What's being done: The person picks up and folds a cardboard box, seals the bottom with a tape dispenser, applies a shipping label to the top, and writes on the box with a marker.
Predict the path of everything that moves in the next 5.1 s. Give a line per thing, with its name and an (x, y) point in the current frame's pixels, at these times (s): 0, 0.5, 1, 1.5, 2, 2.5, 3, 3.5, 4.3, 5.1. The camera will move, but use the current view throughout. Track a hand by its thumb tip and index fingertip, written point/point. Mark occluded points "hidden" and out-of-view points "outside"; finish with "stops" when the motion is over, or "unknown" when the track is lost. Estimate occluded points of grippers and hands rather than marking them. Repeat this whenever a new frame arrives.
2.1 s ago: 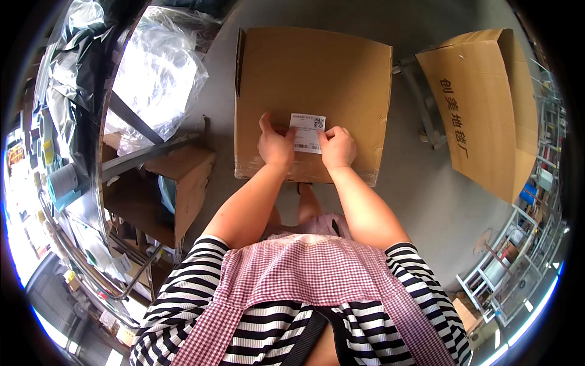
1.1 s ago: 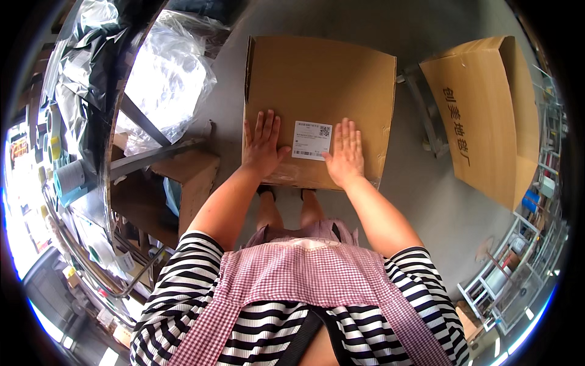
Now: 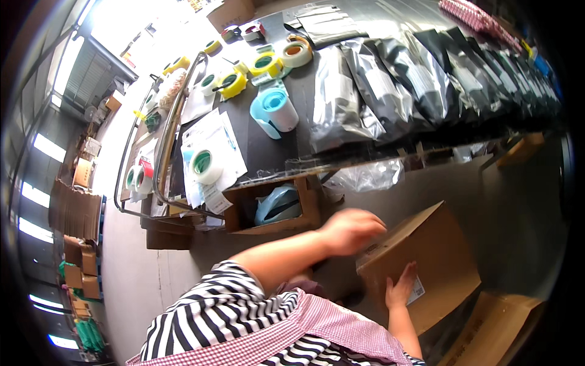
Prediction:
black marker: hidden hidden (312, 250) (373, 328) (375, 329) (403, 319) (370, 291) (370, 297) (376, 299) (376, 302)
black marker cap: hidden hidden hidden (358, 315) (360, 319) (366, 250) (370, 248) stops
left hand: (361, 232)/(375, 225) (218, 85)/(218, 85) (302, 245)/(316, 241) (348, 319)/(349, 312) (354, 325)/(351, 318) (368, 256)/(364, 249) (378, 258)/(369, 249) stops
right hand: (388, 282)/(410, 265) (374, 306)/(400, 293) (324, 258)/(343, 238) (373, 323)/(366, 320) (379, 326)/(375, 327) (402, 316)/(408, 310) (369, 287)/(375, 287) (370, 291)/(374, 293) (374, 294)/(379, 296) (375, 297)/(380, 297)

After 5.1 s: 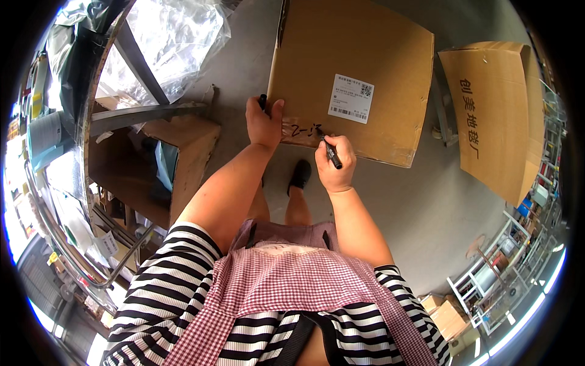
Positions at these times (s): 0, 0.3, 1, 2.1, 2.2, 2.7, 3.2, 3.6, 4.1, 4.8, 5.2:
black marker: (330, 150) (329, 150) (333, 157) (342, 162) (344, 159) (340, 156) (341, 157) (340, 159) (352, 157) stops
right hand: (322, 145)/(328, 140) (321, 145)/(327, 141) (323, 149)/(329, 147) (333, 153)/(338, 151) (334, 151)/(340, 150) (333, 147)/(339, 144) (333, 149)/(339, 146) (333, 151)/(339, 149) (345, 151)/(350, 149) (344, 147)/(351, 144) (344, 147)/(350, 143)

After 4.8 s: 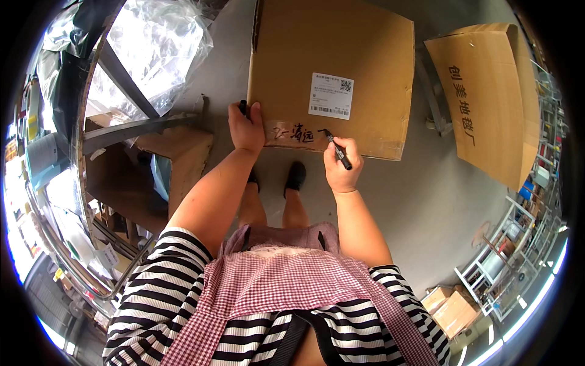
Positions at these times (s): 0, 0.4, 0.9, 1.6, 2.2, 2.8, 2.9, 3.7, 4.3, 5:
black marker: (340, 152) (338, 150) (337, 152) (340, 156) (335, 158) (338, 161) (339, 162) (345, 160) (351, 156) (352, 160)
right hand: (329, 145)/(336, 141) (329, 145)/(335, 141) (329, 147)/(335, 144) (332, 149)/(337, 147) (329, 152)/(334, 150) (329, 154)/(334, 153) (332, 153)/(336, 152) (339, 152)/(343, 150) (343, 149)/(348, 146) (344, 153)/(348, 152)

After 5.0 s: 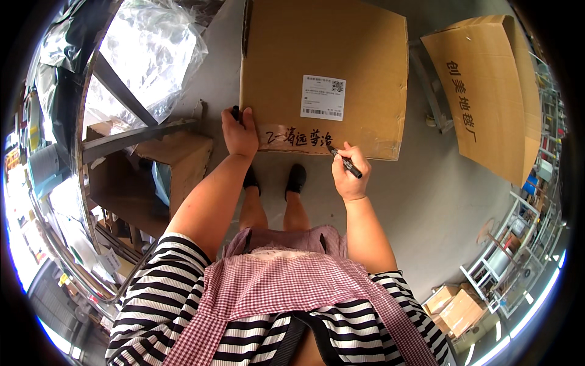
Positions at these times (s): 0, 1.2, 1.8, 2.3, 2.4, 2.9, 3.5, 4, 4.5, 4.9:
black marker: (346, 162) (354, 159) (356, 163) (359, 164) (361, 160) (361, 160) (371, 158) (374, 165) (376, 161) (376, 167)
right hand: (339, 155)/(343, 154) (347, 152)/(351, 152) (348, 156)/(352, 155) (350, 157)/(355, 155) (352, 154)/(357, 153) (353, 154)/(358, 152) (365, 152)/(368, 152) (366, 155)/(369, 156) (372, 154)/(375, 155) (372, 160)/(375, 160)

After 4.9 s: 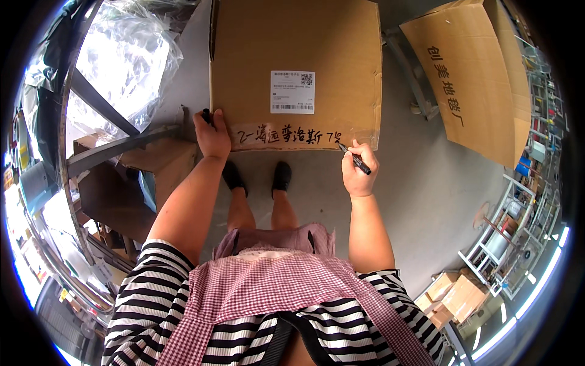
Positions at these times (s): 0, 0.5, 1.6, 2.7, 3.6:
black marker: (355, 158) (370, 150) (248, 196) (27, 246) hidden
black marker cap: (206, 114) (205, 115) (203, 177) (33, 256) hidden
left hand: (219, 111)/(209, 114) (218, 110)/(208, 115) (207, 182)/(203, 169) (38, 259)/(31, 256) (23, 190)/(22, 166)
right hand: (349, 151)/(353, 152) (365, 145)/(368, 145) (223, 207)/(228, 195) (76, 222)/(87, 191) (388, 152)/(391, 147)

